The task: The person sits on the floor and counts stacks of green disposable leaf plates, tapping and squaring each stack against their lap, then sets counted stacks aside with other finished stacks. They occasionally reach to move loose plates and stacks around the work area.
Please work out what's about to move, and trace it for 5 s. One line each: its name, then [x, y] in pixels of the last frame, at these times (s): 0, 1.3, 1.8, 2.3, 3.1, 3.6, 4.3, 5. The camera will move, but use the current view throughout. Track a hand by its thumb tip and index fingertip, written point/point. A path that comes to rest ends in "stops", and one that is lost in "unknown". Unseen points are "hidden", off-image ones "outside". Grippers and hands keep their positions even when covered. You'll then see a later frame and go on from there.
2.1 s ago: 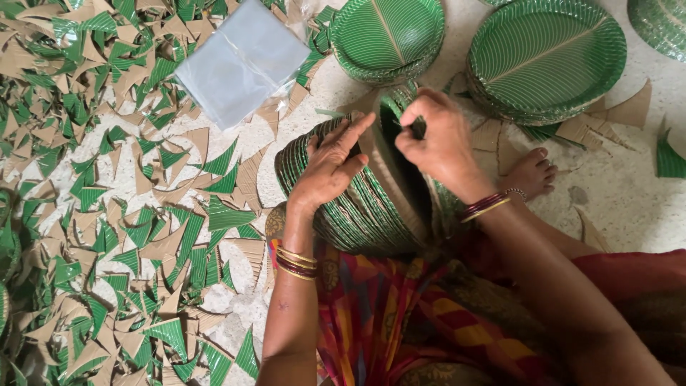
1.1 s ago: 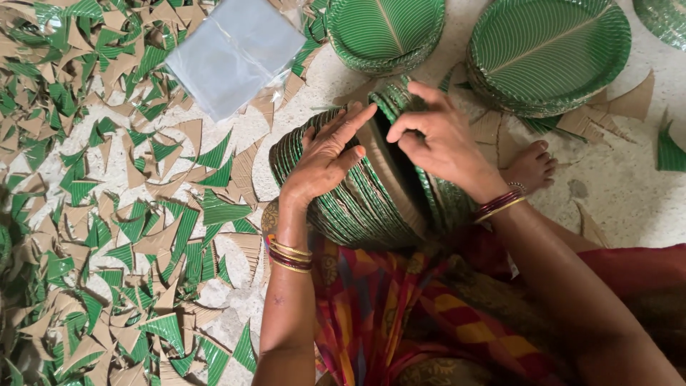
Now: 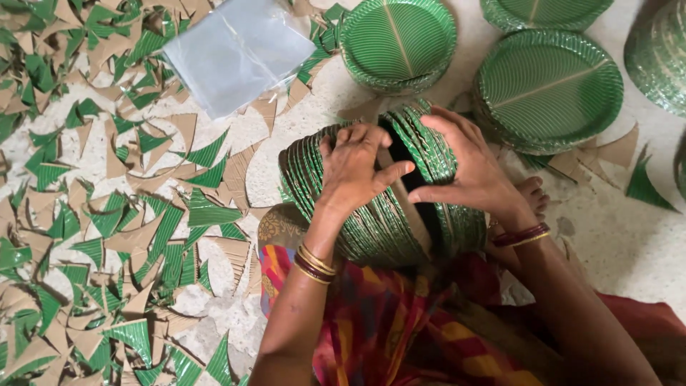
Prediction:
stack of green leaf plates: [354, 204] [356, 200] [357, 200] [358, 201] [360, 204] [365, 194] [372, 175] [368, 185]
batch of green leaf plates: [442, 177] [445, 165] [449, 167] [452, 171] [462, 171] [566, 52] [515, 22] [548, 21]
left hand: [410, 169]/[388, 143] [399, 176]/[403, 142] [398, 174]/[410, 136] [400, 174]/[408, 140] [395, 166]/[389, 150] [387, 178]/[382, 155] [382, 189]/[381, 165] [403, 152]/[397, 141]
right hand: [414, 199]/[426, 118] [407, 211]/[431, 117] [407, 211]/[424, 128] [408, 211]/[425, 128] [433, 173]/[448, 117] [639, 67]/[680, 38] [542, 67]/[558, 59] [445, 142]/[449, 119]

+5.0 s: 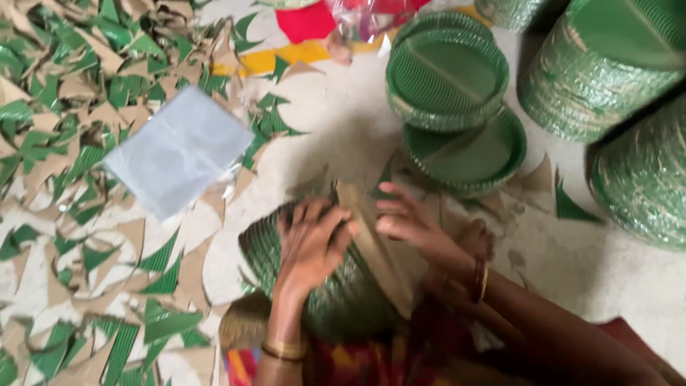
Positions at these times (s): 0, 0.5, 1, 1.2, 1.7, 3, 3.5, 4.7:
stack of green leaf plates: [327, 268] [322, 276] [322, 277] [321, 273] [318, 282] stops
batch of green leaf plates: hidden [387, 245] [387, 247] [387, 243] [391, 252] [391, 259] [392, 263] [390, 267]
left hand: [354, 230]/[346, 219] [343, 234]/[343, 206] [349, 240]/[340, 207] [359, 254]/[342, 210] [366, 268]/[327, 195] [328, 244]/[333, 221] [328, 246]/[325, 236] [325, 251]/[332, 209]
right hand: [391, 213]/[390, 188] [381, 239]/[389, 188] [372, 228]/[362, 212] [372, 222]/[377, 209] [359, 226]/[366, 210] [355, 239]/[353, 229] [357, 252]/[356, 232] [345, 250]/[350, 236]

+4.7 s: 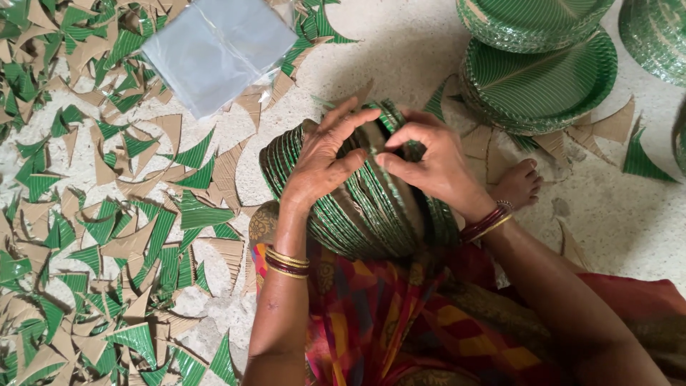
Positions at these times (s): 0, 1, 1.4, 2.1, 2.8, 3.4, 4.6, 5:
batch of green leaf plates: [429, 182] [424, 181] [421, 183] [423, 184] [424, 184] [412, 186] stops
right hand: [383, 159]/[391, 144] [384, 153]/[384, 145] [394, 150]/[387, 144] [373, 165]/[386, 147] [395, 154]/[390, 144] [374, 167]/[374, 159] [388, 155]/[388, 142] [370, 166]/[379, 155]

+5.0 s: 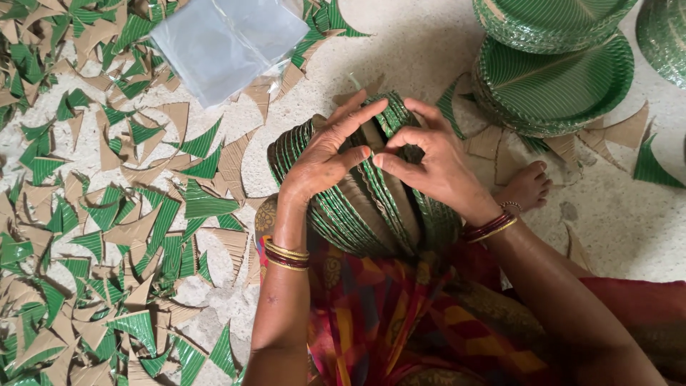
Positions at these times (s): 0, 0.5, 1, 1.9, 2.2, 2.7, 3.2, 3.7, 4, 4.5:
stack of green leaf plates: [349, 193] [350, 196] [339, 196] [350, 171] [341, 177] [374, 179] [393, 159] [399, 166] stops
batch of green leaf plates: [427, 180] [426, 180] [468, 131] [384, 28] [384, 28] [384, 28] [384, 28] [384, 28] [384, 28] hidden
left hand: [368, 158]/[384, 101] [371, 157]/[385, 109] [364, 179]/[368, 172] [382, 143]/[381, 128] [268, 117]/[240, 94] [357, 149]/[346, 120] [406, 160]/[396, 139] [405, 164]/[398, 138] [400, 162]/[395, 135] [395, 160]/[392, 135]
right hand: [382, 162]/[391, 151] [400, 155]/[390, 152] [516, 92]/[526, 63] [411, 129]/[404, 113] [372, 183]/[370, 147] [390, 163]/[381, 138] [431, 186]/[430, 159] [421, 161]/[443, 114] [433, 152]/[428, 136] [436, 147]/[441, 128]

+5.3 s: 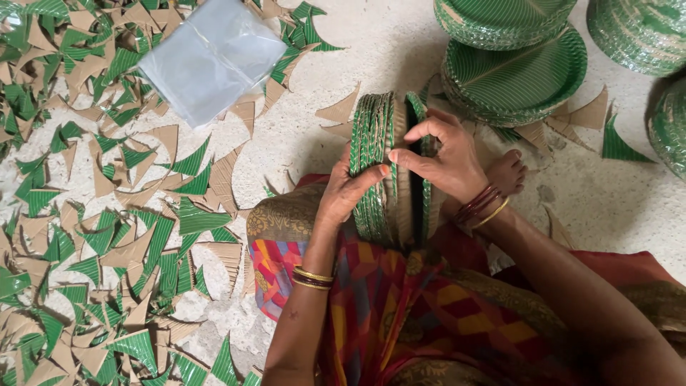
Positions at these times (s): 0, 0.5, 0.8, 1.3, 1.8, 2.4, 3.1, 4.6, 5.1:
right hand: [395, 157]/[413, 140] [404, 139]/[410, 133] [400, 141]/[411, 139] [417, 135]/[417, 124] [430, 135]/[426, 125] [425, 135]/[421, 127] [415, 135]/[403, 134] [385, 147]/[398, 142] [405, 137]/[401, 133]

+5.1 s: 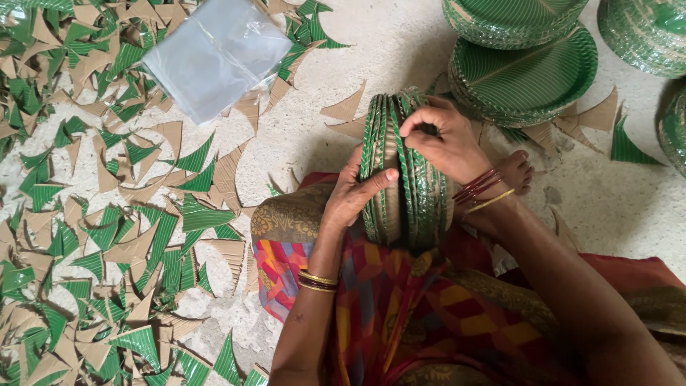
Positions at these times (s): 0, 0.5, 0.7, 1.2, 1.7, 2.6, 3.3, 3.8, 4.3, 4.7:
stack of green leaf plates: [404, 172] [407, 174] [408, 173] [411, 173] [411, 173] [414, 179] [344, 6] stops
few green leaf plates: hidden hidden hidden hidden hidden [379, 168] [227, 170] hidden outside outside
left hand: [395, 174]/[389, 146] [396, 177]/[389, 146] [397, 177]/[389, 145] [399, 180]/[388, 145] [400, 179]/[391, 146] [398, 173]/[393, 151] [220, 211]/[216, 197] outside outside outside
right hand: [411, 137]/[407, 132] [412, 139]/[419, 132] [412, 137]/[409, 128] [414, 134]/[412, 125] [408, 141]/[408, 133] [395, 149]/[404, 128] [431, 71]/[432, 63] [672, 199]/[664, 192] outside outside

